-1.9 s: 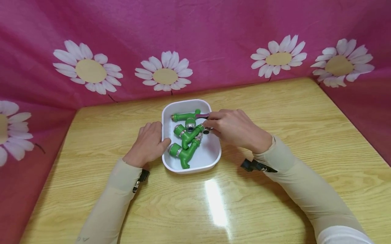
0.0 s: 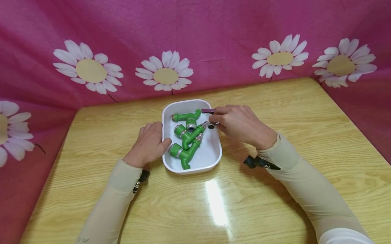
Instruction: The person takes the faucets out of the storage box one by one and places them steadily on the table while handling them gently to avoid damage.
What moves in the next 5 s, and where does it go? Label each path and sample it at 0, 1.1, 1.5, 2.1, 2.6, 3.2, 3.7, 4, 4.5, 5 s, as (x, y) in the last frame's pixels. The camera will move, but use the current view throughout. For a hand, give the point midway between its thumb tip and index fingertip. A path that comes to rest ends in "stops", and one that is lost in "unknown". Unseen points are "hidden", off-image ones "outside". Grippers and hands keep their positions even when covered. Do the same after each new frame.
metallic purple faucet: (214, 117) (216, 116) (217, 115) (219, 114) (220, 114) (221, 114) (222, 114) (223, 114) (223, 116) (222, 117)
right hand: (215, 125) (217, 123) (217, 121) (219, 120) (221, 120) stops

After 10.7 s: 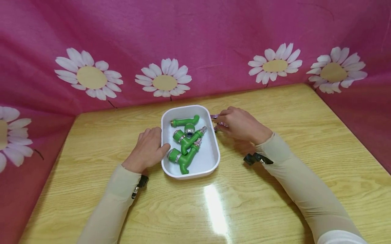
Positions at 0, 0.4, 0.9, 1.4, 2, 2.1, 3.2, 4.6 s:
right hand: (217, 125) (217, 125) (214, 125) (208, 130) (200, 142) (200, 144) (196, 149) (194, 154)

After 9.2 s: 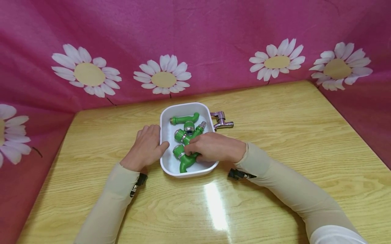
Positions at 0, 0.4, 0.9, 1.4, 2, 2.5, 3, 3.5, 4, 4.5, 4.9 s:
green plastic faucet: (186, 159) (186, 158) (185, 159) (185, 158) (183, 155) (183, 150) (183, 147) (184, 145) (184, 144) (185, 142) (188, 141)
right hand: (195, 157) (198, 157) (197, 157) (197, 157) (195, 154) (194, 149) (194, 146) (196, 144) (196, 143) (197, 141) (199, 139)

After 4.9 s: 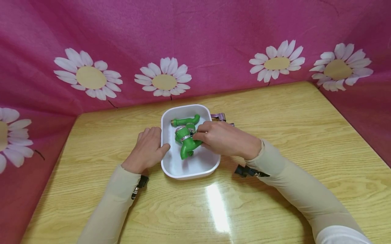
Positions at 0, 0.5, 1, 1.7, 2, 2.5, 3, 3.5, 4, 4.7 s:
green plastic faucet: (188, 142) (190, 141) (192, 140) (195, 139) (196, 138) (199, 136) (200, 136) (199, 137) (201, 138) (209, 136)
right hand: (200, 140) (202, 140) (204, 138) (208, 139) (209, 138) (212, 137) (213, 137) (211, 137) (213, 135) (220, 134)

